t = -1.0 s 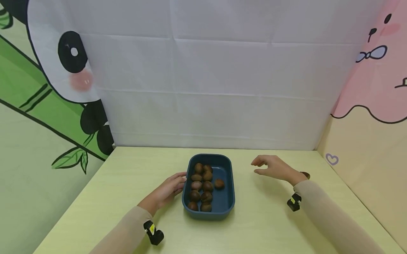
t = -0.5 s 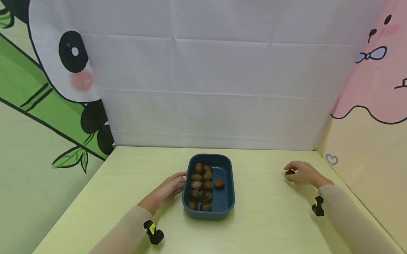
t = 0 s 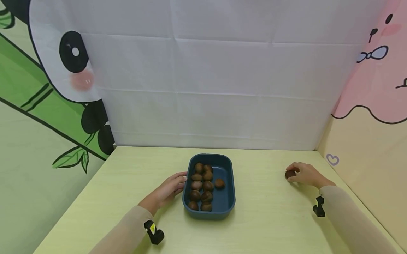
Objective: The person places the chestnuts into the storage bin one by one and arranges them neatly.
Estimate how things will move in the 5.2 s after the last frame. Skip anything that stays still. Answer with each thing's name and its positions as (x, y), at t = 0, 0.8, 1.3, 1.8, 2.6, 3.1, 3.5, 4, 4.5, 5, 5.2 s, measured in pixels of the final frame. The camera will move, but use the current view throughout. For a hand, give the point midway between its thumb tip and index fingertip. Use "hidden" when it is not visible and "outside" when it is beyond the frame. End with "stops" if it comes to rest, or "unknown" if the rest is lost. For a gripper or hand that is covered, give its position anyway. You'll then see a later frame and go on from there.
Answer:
round brown chestnut: (290, 174) (274, 167) (254, 167) (233, 171) (221, 190) (219, 196) stops
right hand: (280, 175) (265, 169) (246, 168) (226, 173) (213, 193) (213, 193) (212, 192) (217, 180) (251, 166) (284, 165) (292, 169)

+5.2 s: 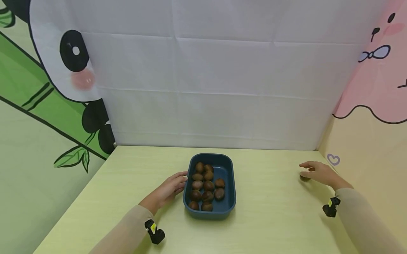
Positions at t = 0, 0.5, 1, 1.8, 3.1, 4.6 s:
dark brown chestnut: (305, 177) (305, 175) (301, 173) (265, 163) (221, 201) (219, 206)
right hand: (293, 169) (297, 174) (292, 173) (256, 164) (213, 204) (212, 200)

